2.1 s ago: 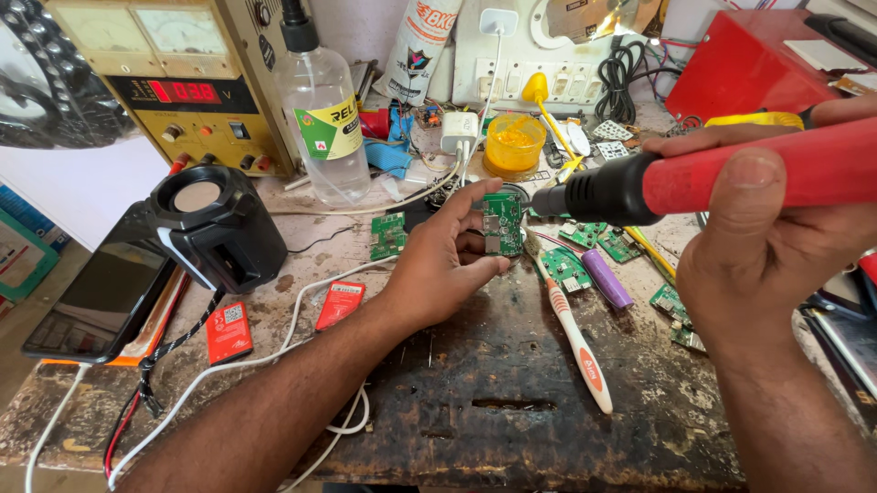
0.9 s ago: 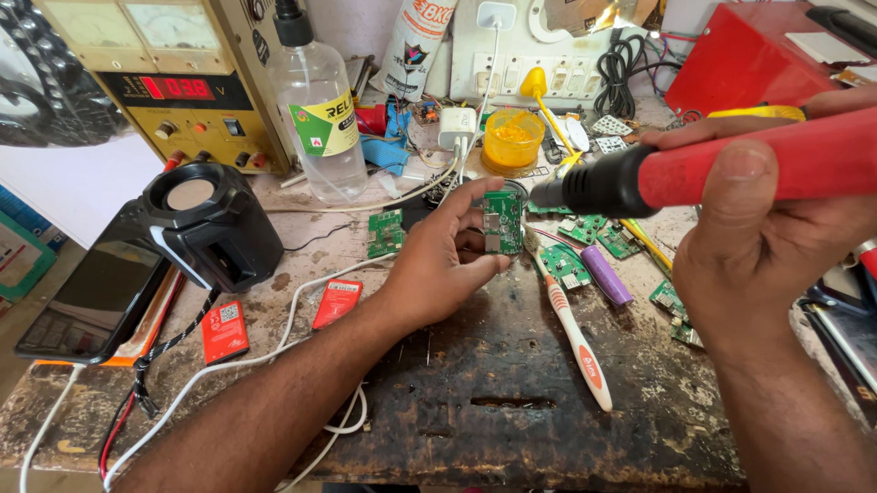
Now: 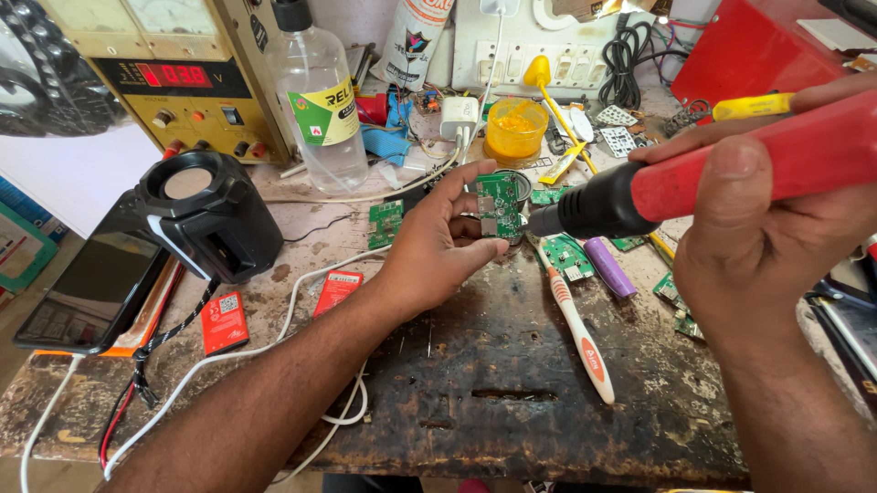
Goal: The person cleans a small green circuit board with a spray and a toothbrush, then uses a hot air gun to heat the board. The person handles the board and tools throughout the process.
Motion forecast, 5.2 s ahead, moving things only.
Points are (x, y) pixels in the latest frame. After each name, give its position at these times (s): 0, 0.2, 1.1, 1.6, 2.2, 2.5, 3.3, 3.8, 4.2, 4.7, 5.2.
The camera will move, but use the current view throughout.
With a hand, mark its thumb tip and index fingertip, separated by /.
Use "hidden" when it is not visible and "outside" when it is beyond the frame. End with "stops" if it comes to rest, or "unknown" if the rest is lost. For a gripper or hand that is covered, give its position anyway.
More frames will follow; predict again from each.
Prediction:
small green circuit board: (497, 205) (498, 205) (504, 211) (506, 211) (507, 210) (507, 214) (490, 208) (484, 208) (485, 213) (496, 201) (507, 226)
red and black hot air gun: (692, 181) (691, 185) (694, 177) (703, 167) (721, 166) (704, 176) (702, 188) (713, 176) (694, 193) (740, 170) (729, 176)
left hand: (502, 250)/(494, 167) (502, 250)/(494, 166) (507, 256)/(502, 171) (508, 255)/(505, 170) (500, 252)/(508, 170) (506, 258)/(507, 167) (496, 227)/(485, 183) (505, 257)/(494, 172) (509, 254)/(489, 162) (514, 239)/(495, 167) (507, 268)/(510, 195)
right hand: (733, 160)/(720, 154) (741, 161)/(714, 159) (750, 162)/(698, 153) (735, 155)/(689, 161) (746, 166)/(714, 156) (743, 176)/(709, 150) (758, 163)/(715, 155) (781, 177)/(781, 120) (740, 168)/(701, 173) (838, 164)/(724, 178) (824, 156)/(733, 168)

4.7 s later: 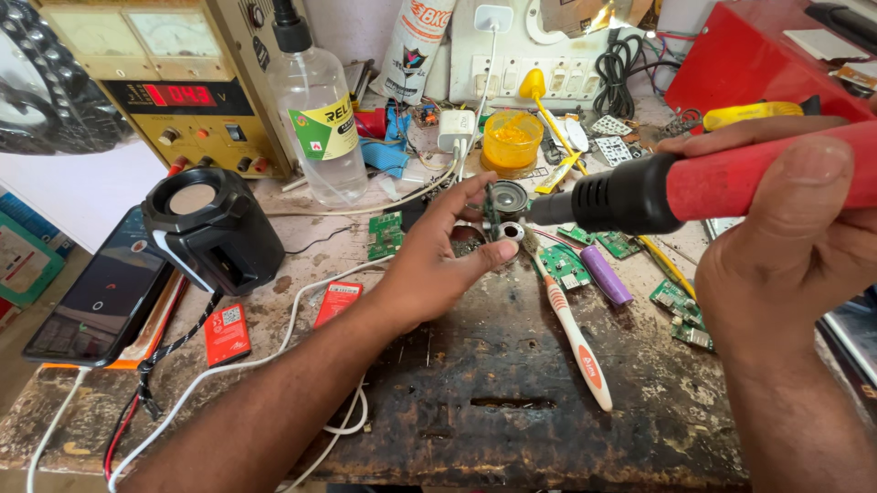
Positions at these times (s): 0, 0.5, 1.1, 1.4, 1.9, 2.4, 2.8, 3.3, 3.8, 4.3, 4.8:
small green circuit board: (492, 214) (503, 238) (518, 278) (516, 282) stops
red and black hot air gun: (719, 183) (710, 189) (685, 200) (672, 202) (660, 194) (658, 190) (649, 185) (651, 192) (655, 193) (654, 194) (663, 205)
left hand: (509, 251)/(491, 181) (504, 280)/(505, 207) (518, 327)/(512, 239) (519, 338)/(510, 238) (511, 318)/(498, 230) (313, 295)/(284, 263) (146, 354)/(40, 333) (134, 346)/(86, 313) (136, 347)/(25, 345) (144, 348)/(77, 323) (137, 357)/(77, 354)
right hand: (807, 179)/(707, 190) (794, 171)/(715, 182) (730, 162)/(767, 137) (705, 161)/(761, 137) (671, 167)/(725, 146) (657, 152)/(720, 128) (664, 166)/(726, 129) (676, 164)/(736, 127) (682, 165)/(729, 141) (685, 166)/(734, 141) (703, 161)/(736, 138)

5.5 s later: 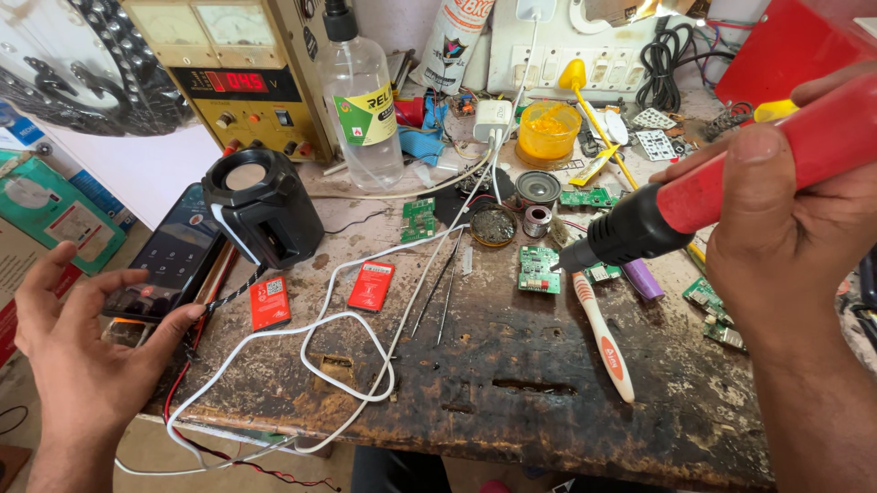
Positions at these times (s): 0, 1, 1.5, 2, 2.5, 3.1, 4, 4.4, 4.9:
small green circuit board: (539, 270) (539, 270) (547, 262) (547, 262) (550, 248) (540, 227) (516, 211) stops
red and black hot air gun: (706, 190) (715, 188) (722, 184) (738, 176) (747, 182) (755, 184) (783, 172) (785, 172) (776, 159)
left hand: (194, 318)/(139, 297) (318, 319)/(291, 292) (553, 303)/(550, 242) (555, 310)/(548, 226) (551, 290)/(560, 216) (546, 274)/(550, 196) (534, 234)/(527, 185) (510, 196)/(530, 177) (512, 204)/(528, 186)
right hand: (755, 153)/(783, 127) (763, 145)/(795, 121) (760, 138)/(811, 115) (800, 140)/(827, 109) (818, 157)/(796, 131) (834, 160)/(853, 118) (869, 158)/(808, 142) (868, 155)/(855, 125) (831, 153)/(772, 145)

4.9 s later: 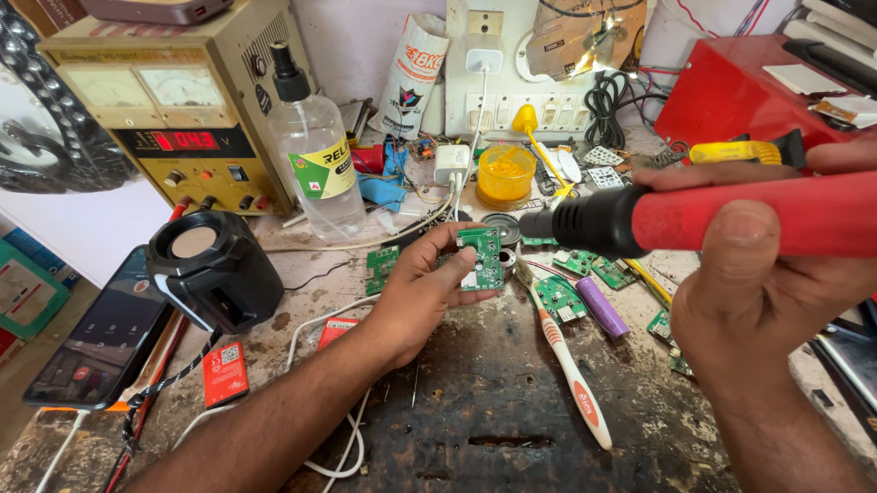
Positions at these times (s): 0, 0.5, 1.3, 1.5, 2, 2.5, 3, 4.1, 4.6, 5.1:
small green circuit board: (480, 257) (487, 256) (489, 255) (488, 255) (492, 260) (494, 263) (490, 261) (497, 269) (490, 265) (489, 266)
red and black hot air gun: (695, 219) (679, 224) (668, 240) (666, 242) (668, 236) (679, 219) (674, 232) (661, 237) (672, 239) (667, 245)
left hand: (471, 254)/(486, 234) (478, 260)/(479, 246) (479, 262)/(474, 232) (478, 261)/(473, 229) (483, 264)/(478, 233) (485, 268)/(482, 238) (483, 266)/(482, 233) (485, 279)/(495, 239) (477, 272)/(488, 240) (479, 270)/(487, 239)
right hand: (737, 219)/(692, 203) (704, 216)/(711, 188) (689, 210)/(725, 189) (690, 214)/(747, 190) (692, 219)/(743, 186) (704, 206)/(701, 192) (707, 208)/(740, 189) (686, 227)/(724, 191) (711, 210)/(731, 194) (692, 204)/(745, 186)

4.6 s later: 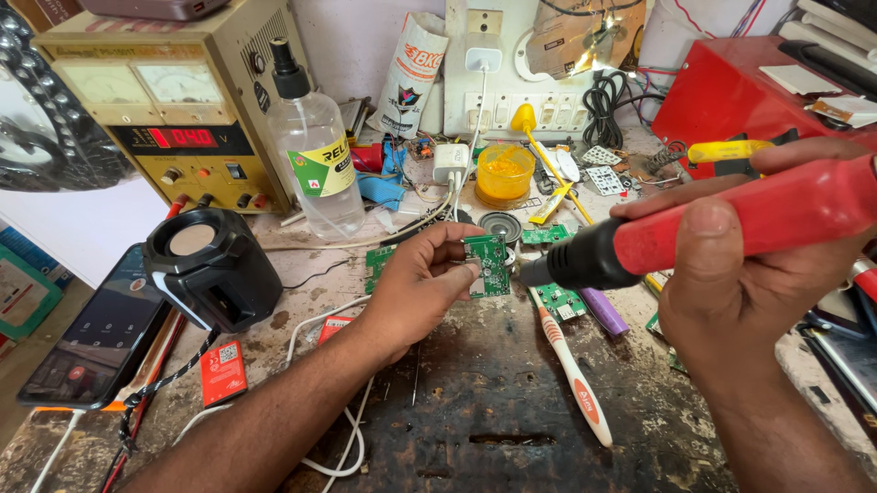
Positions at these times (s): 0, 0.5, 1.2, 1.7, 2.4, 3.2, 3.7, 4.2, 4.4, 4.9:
small green circuit board: (486, 264) (485, 265) (483, 261) (458, 256) (450, 252) (469, 267) (469, 256) (467, 243) (473, 239) (483, 249)
red and black hot air gun: (670, 237) (664, 244) (665, 245) (702, 216) (726, 231) (710, 222) (720, 221) (749, 209) (753, 208) (739, 210)
left hand: (473, 271)/(484, 239) (475, 270)/(483, 238) (472, 269)/(480, 232) (447, 257)/(460, 226) (451, 228)/(469, 218) (458, 238)/(489, 228) (475, 292)/(469, 213) (482, 258)/(464, 221) (475, 246)/(464, 215) (473, 255)/(484, 224)
right hand: (709, 208)/(728, 192) (690, 201)/(741, 184) (695, 207)/(743, 188) (764, 211)/(731, 186) (816, 217)/(818, 168) (757, 218)/(793, 180) (759, 205)/(798, 168) (802, 196)/(837, 166) (813, 201)/(845, 166) (795, 206)/(828, 173)

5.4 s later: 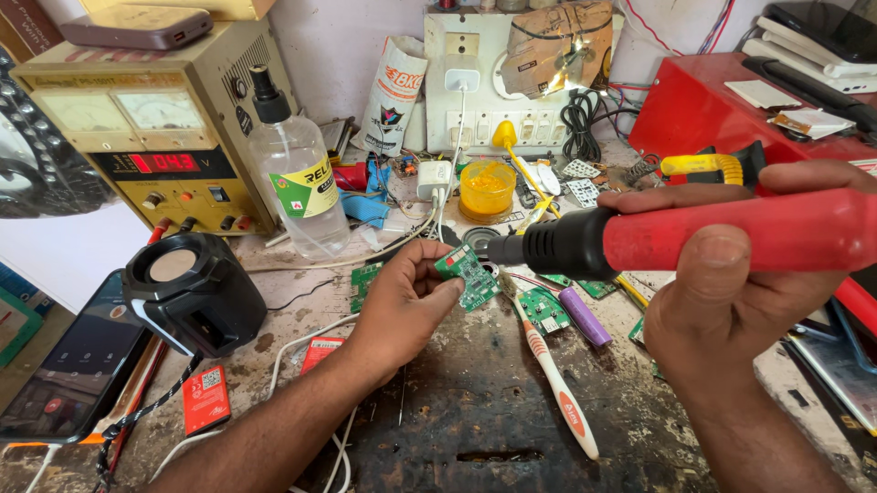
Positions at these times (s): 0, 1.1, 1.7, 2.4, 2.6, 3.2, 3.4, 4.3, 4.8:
small green circuit board: (467, 277) (462, 272) (458, 269) (464, 276) (463, 281) (503, 350) (495, 349) (505, 358) (501, 359)
red and black hot air gun: (665, 240) (711, 221) (806, 161) (753, 176) (741, 174) stops
white and orange toothbrush: (545, 362) (545, 362) (545, 362) (545, 362) (545, 362) (552, 364) (565, 361) (573, 354) (571, 356)
left hand: (463, 283)/(460, 258) (455, 273)/(456, 267) (454, 269)/(456, 235) (485, 311)/(466, 247) (485, 316)/(467, 248) (515, 395)/(506, 315) (503, 390)/(494, 304) (523, 414)/(505, 320) (455, 314)/(489, 291)
right hand: (707, 231)/(745, 193) (791, 217)/(816, 181) outside (818, 231)/(721, 228) (837, 308)/(727, 290) (565, 433)/(575, 393) (577, 413)/(588, 383) (591, 410)/(608, 377) (583, 406)/(609, 374)

